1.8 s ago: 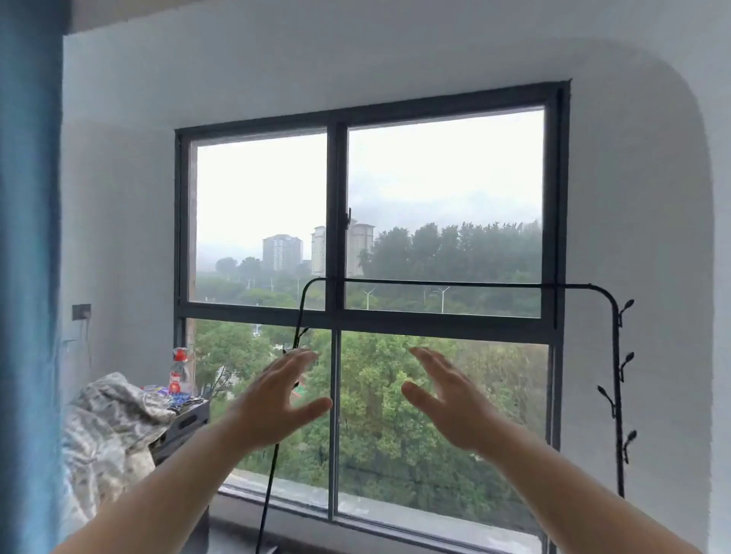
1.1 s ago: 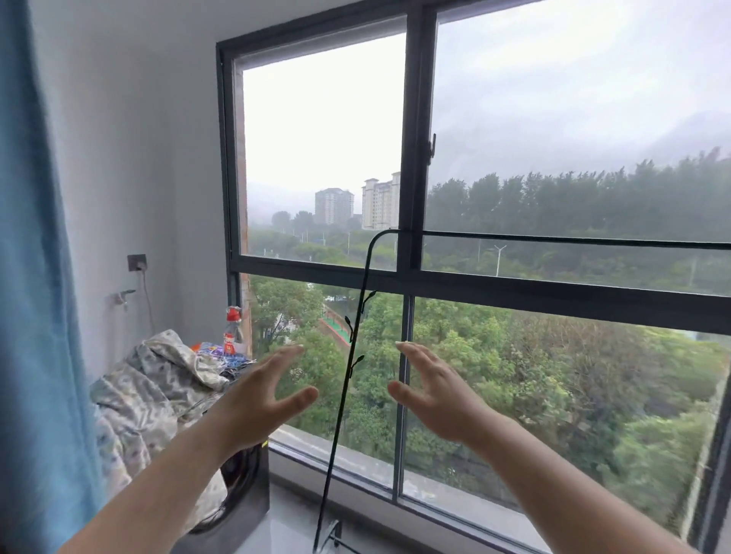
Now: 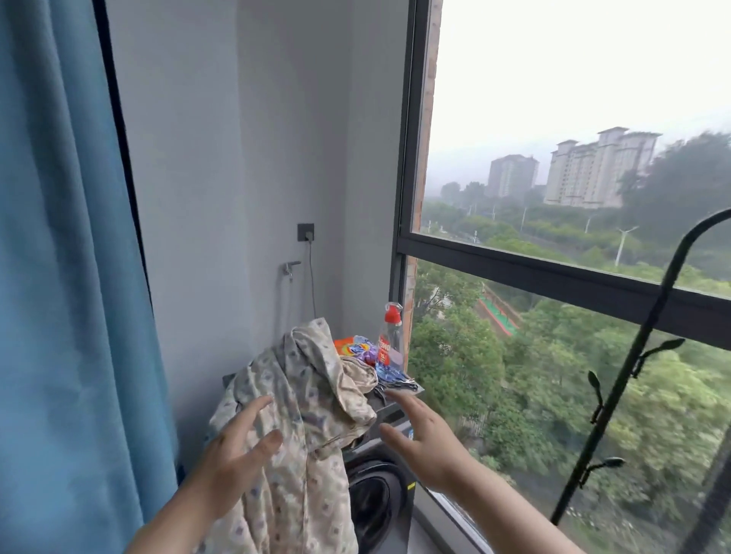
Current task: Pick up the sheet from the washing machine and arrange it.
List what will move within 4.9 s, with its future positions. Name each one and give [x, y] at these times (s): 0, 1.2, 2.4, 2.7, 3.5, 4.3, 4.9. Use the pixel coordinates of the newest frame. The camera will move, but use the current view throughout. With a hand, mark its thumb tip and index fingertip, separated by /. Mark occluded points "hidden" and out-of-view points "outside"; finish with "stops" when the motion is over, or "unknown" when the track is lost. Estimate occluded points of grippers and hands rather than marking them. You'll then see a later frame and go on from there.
beige patterned sheet: [291, 440] [292, 397] [299, 365] [298, 370] [306, 355] stops
left hand: [277, 435]/[277, 391] [299, 413]/[278, 412] [298, 350]/[293, 359] [309, 343]/[298, 343] [293, 328]/[293, 325] [288, 355]/[293, 341] [274, 325]/[282, 321]
right hand: [379, 422]/[383, 384] [344, 403]/[341, 401] [315, 326]/[322, 318] [326, 330]/[313, 323] [331, 315]/[322, 316] [319, 327]/[318, 329] [311, 335]/[313, 332]

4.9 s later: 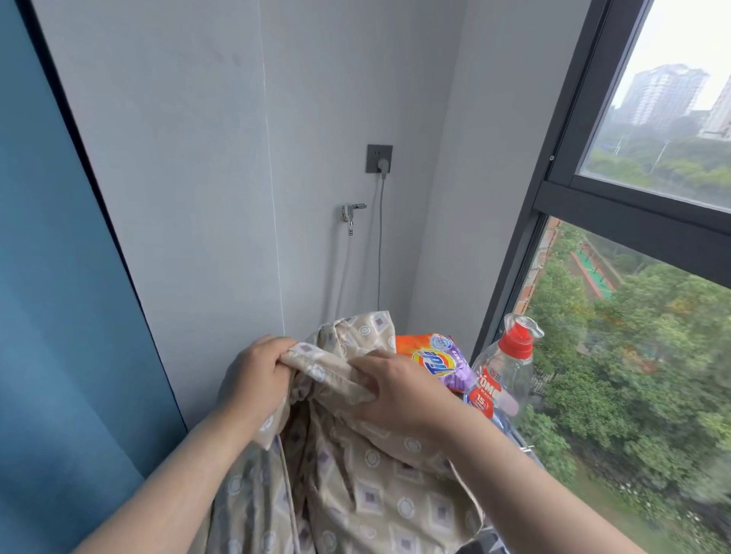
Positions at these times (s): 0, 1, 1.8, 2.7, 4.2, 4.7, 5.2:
beige patterned sheet: [337, 445] [324, 444] [333, 439] [340, 442] [323, 399] [312, 412] [326, 409]
left hand: [280, 364]/[302, 350] [290, 400]/[287, 386] [283, 347]/[287, 347] [295, 353]/[296, 337] [228, 233]/[234, 246] [314, 321]/[305, 271] [338, 315]/[334, 318]
right hand: [353, 405]/[359, 386] [358, 378]/[350, 374] [366, 382]/[376, 388] [397, 396]/[397, 397] [445, 371]/[448, 365] [364, 326]/[375, 328] [377, 317]/[375, 315]

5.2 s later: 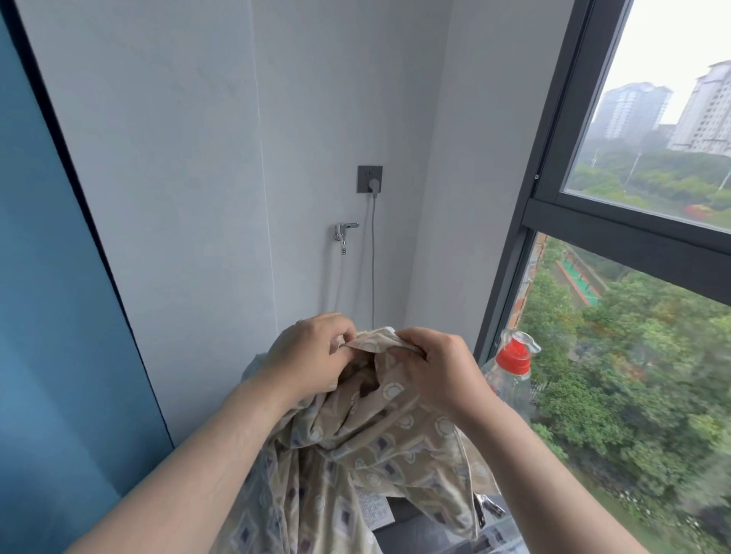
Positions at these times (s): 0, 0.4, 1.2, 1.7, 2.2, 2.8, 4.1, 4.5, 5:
beige patterned sheet: [348, 445] [343, 439] [320, 436] [321, 435] [329, 453] [336, 455] [314, 410] [315, 413] [304, 410]
left hand: [355, 346]/[352, 350] [356, 349]/[369, 353] [309, 330]/[303, 344] [275, 346]/[283, 337] [370, 405]/[370, 375] [373, 394]/[364, 406] [252, 284]/[253, 284] [246, 289]/[248, 293] [240, 301]/[236, 313]
right hand: [395, 348]/[392, 345] [394, 355]/[403, 351] [410, 367]/[418, 388] [399, 359]/[391, 357] [391, 368]/[392, 370] [400, 371]/[390, 369] [410, 401]/[398, 367] [426, 348]/[438, 375] [397, 363]/[399, 355]

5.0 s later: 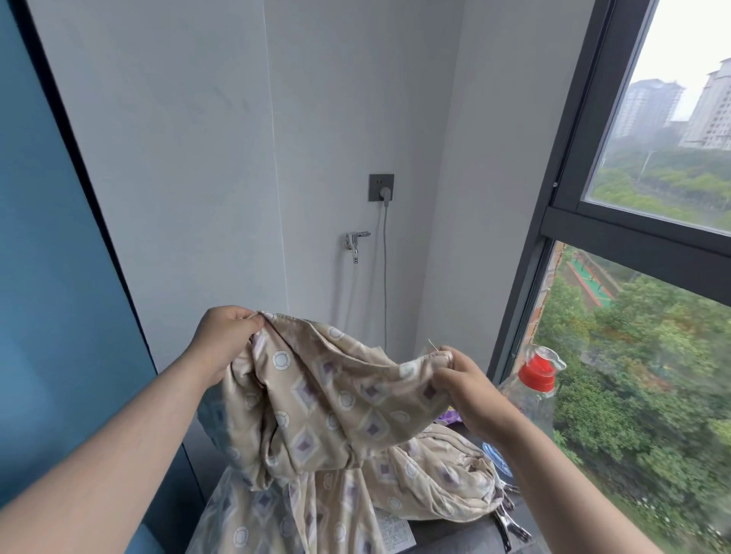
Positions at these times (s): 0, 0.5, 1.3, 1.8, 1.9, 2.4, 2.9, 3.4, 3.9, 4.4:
beige patterned sheet: [331, 434] [311, 425] [301, 429] [314, 431] [319, 436] [322, 440] [325, 451] [322, 410] [326, 398] hidden
left hand: [262, 319]/[258, 331] [211, 330]/[209, 322] [283, 384]/[314, 375] [260, 456]/[252, 422] [284, 477]/[267, 443] [309, 414]/[300, 423] [313, 434]/[281, 437] [299, 389]/[318, 389] [296, 400]/[304, 409] unknown
right hand: [427, 384]/[429, 377] [437, 335]/[432, 344] [318, 384]/[328, 397] [408, 360]/[408, 379] [403, 364]/[402, 387] [364, 395]/[371, 418] [345, 408]/[368, 412] [349, 381]/[360, 400] [366, 361]/[377, 357] unknown

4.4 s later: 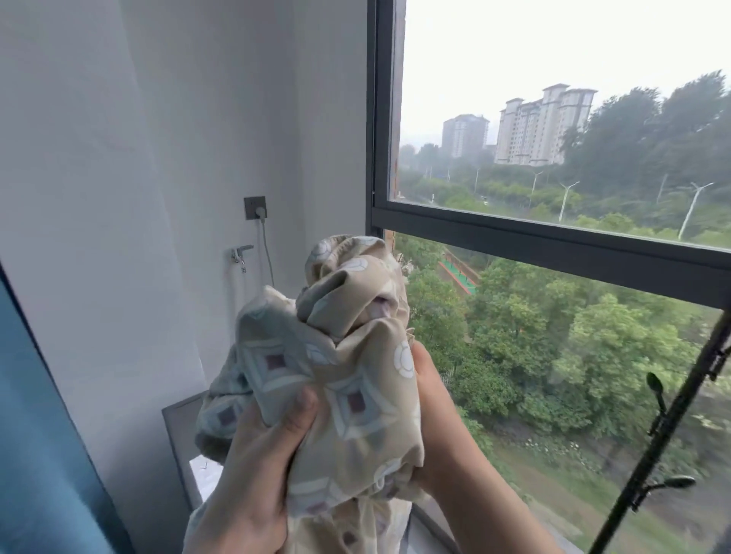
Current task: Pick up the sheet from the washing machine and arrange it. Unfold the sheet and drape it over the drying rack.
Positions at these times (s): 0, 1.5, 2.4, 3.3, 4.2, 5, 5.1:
beige patterned sheet: [326, 394] hidden hidden outside hidden hidden hidden

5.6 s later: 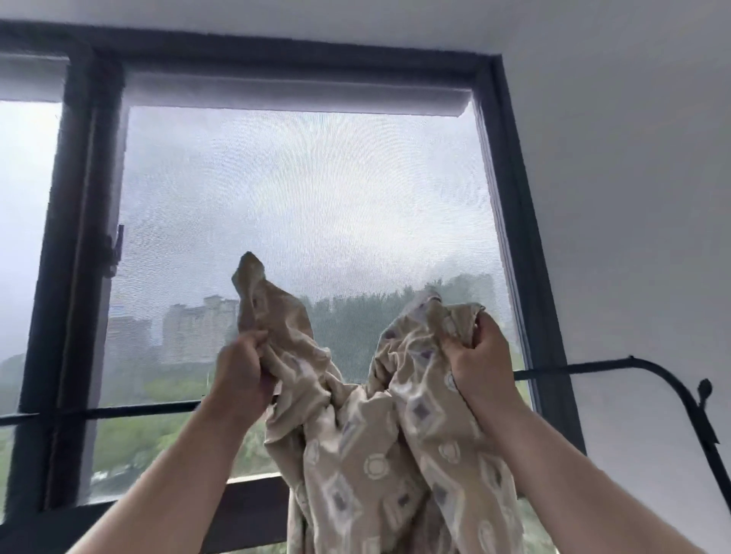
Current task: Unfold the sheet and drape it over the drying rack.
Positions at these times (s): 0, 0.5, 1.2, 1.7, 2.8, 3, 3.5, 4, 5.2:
beige patterned sheet: [383, 440] [375, 398] [346, 397] [342, 424] [378, 435] [385, 439] [395, 450] [405, 437] [405, 457]
left hand: [268, 338]/[277, 334] [247, 320]/[257, 312] [253, 369]/[269, 363] [259, 380]/[260, 373] [260, 398]/[260, 404] [259, 399]/[258, 407] [260, 404]/[264, 414] [259, 402]/[260, 410] [238, 370]/[217, 396]
right hand: [435, 321]/[448, 334] [440, 298]/[441, 294] [393, 322]/[397, 322] [361, 379]/[370, 402] [444, 372]/[452, 379] [446, 364]/[463, 371] [414, 396]/[450, 399] [439, 329]/[448, 358] [352, 383]/[392, 407]

